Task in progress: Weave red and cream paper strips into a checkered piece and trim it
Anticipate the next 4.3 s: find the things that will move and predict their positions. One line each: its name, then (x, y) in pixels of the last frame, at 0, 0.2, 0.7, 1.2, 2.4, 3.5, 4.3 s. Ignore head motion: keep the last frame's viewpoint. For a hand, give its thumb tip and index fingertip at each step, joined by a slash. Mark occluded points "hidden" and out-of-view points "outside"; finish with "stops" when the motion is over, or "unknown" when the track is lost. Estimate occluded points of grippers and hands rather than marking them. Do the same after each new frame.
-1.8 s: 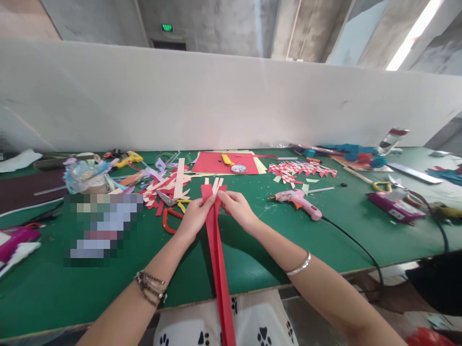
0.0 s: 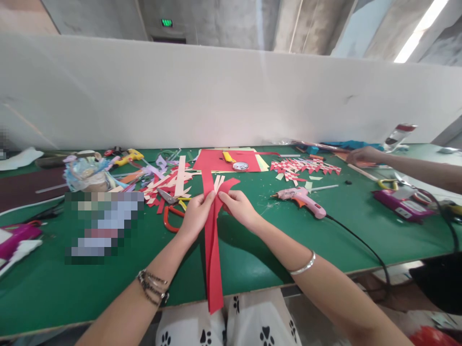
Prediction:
long red paper strip: (209, 227) (214, 217) (212, 209) (209, 203) (205, 186) (203, 182) (195, 182)
long red paper strip: (216, 231) (220, 216) (219, 209) (218, 201) (231, 180) (229, 183) (234, 180)
left hand: (206, 191)/(205, 205) (207, 189)/(211, 205) (206, 189)/(207, 206) (204, 190)/(207, 203) (208, 191)/(211, 204) (199, 188)/(207, 198) (197, 187)/(200, 202)
right hand: (206, 194)/(216, 208) (212, 187)/(216, 203) (209, 188)/(216, 204) (210, 189)/(218, 204) (215, 186)/(219, 200) (208, 190)/(213, 205) (215, 185)/(221, 199)

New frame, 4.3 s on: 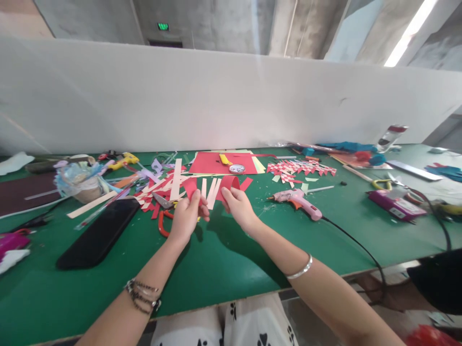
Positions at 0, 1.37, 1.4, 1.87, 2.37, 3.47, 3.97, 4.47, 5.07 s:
long red paper strip: (191, 187) (164, 166) (164, 162) (181, 177) (163, 166) (168, 176) stops
long red paper strip: (230, 184) (231, 185) (231, 184) (230, 185) (228, 188) (233, 249) (223, 259) stops
left hand: (192, 192)/(196, 207) (147, 166)/(143, 166) (147, 166)/(143, 166) (155, 181)/(163, 183) (168, 186)/(165, 181) (213, 251)/(209, 260) (201, 265)/(197, 277) (192, 261)/(182, 275) (187, 268)/(186, 278)
right hand: (211, 189)/(217, 204) (208, 193)/(214, 205) (208, 193)/(214, 206) (206, 195)/(216, 206) (205, 204)/(213, 207) (249, 255)/(244, 247) (226, 261)/(230, 265) (215, 258)/(223, 263) (225, 255)/(235, 261)

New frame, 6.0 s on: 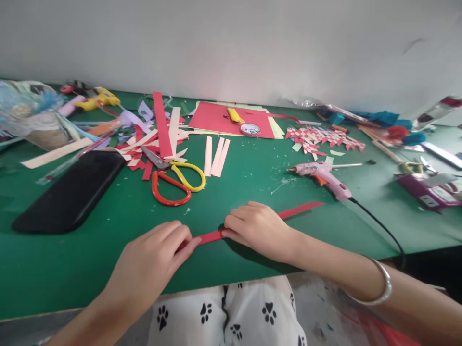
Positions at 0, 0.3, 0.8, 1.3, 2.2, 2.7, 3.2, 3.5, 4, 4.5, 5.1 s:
long red paper strip: (225, 234) (225, 233) (225, 233) (237, 229) (244, 223) (245, 223) (242, 227) (239, 229) (226, 241) (232, 239) (231, 239)
left hand: (183, 240)/(172, 255) (181, 240)/(168, 256) (178, 241)/(166, 255) (169, 246)/(153, 261) (165, 247)/(155, 255) (189, 291)/(191, 253) (182, 292)/(179, 251) (192, 297)/(187, 253) (212, 294)/(214, 259) (215, 293)/(216, 250) (219, 295)/(216, 252)
right hand: (211, 234)/(223, 235) (211, 233)/(222, 232) (211, 235)/(221, 232) (212, 229)/(219, 232) (189, 240)/(200, 238) (189, 239)/(199, 237) (210, 236)/(220, 234) (227, 231)/(235, 233) (217, 240)/(226, 241) (228, 239)/(234, 238) (224, 236)/(235, 233)

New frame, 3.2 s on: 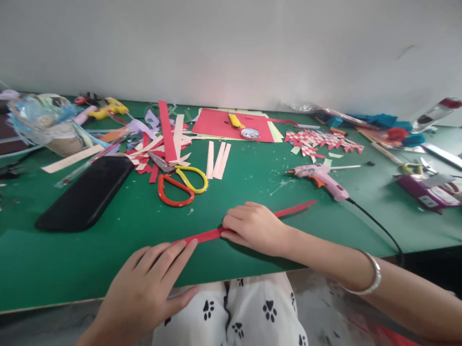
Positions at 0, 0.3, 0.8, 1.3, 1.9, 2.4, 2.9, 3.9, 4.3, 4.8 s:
long red paper strip: (242, 226) (238, 228) (227, 239) (232, 237) stops
left hand: (186, 286)/(183, 248) (194, 290)/(190, 250) (214, 289)/(215, 256) (216, 287)/(217, 247) (219, 289)/(217, 249) (218, 282)/(217, 247) (220, 279)/(217, 248) (225, 277)/(217, 243) (225, 277)/(219, 243) (224, 273)/(219, 243)
right hand: (211, 234)/(221, 233) (227, 230)/(235, 232) (218, 238)/(226, 240) (229, 237)/(234, 237) (225, 234)/(235, 232) (235, 230)/(244, 230) (234, 230)/(244, 228) (253, 219)/(264, 222) (253, 220)/(264, 221) (267, 212)/(278, 216)

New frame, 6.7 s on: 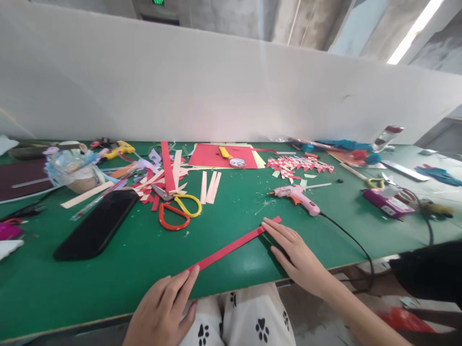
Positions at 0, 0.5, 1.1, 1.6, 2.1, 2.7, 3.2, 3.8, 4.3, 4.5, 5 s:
long red paper strip: (227, 250) (224, 245) (221, 248) (215, 208) (219, 213) (221, 222) (220, 222) (217, 222) (217, 226) (217, 223) (215, 228)
left hand: (178, 299)/(188, 274) (181, 297)/(186, 263) (196, 260)/(200, 244) (193, 217)/(193, 218) (212, 217)/(208, 214) (210, 222)/(202, 236) (209, 223)/(202, 236) (201, 222)/(195, 232) (199, 229)/(193, 238) (201, 225)/(194, 236) (199, 226)/(192, 238)
right hand: (263, 249)/(249, 229) (256, 245)/(246, 209) (258, 252)/(254, 202) (216, 206)/(198, 184) (216, 215)/(219, 218) (219, 225)/(221, 238) (213, 223)/(218, 237) (215, 223)/(222, 233) (218, 229)/(222, 239) (218, 226)/(223, 236) (219, 230)/(217, 240)

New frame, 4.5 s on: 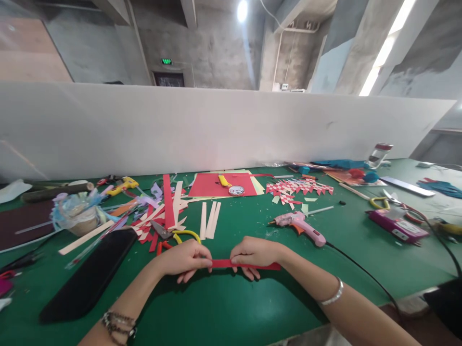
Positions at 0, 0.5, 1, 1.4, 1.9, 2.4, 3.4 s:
long red paper strip: (221, 263) (219, 269) (218, 265) (212, 250) (212, 224) (212, 218) (213, 230)
left hand: (204, 267)/(198, 280) (202, 268)/(195, 282) (200, 261)/(185, 280) (163, 235)/(160, 243) (177, 184)/(181, 171) (181, 178)/(190, 183) (184, 179)/(186, 188)
right hand: (222, 266)/(228, 278) (224, 271)/(222, 284) (224, 264)/(231, 284) (227, 260)/(236, 282) (179, 209)/(179, 233) (184, 193)/(175, 221) (185, 197)/(177, 214)

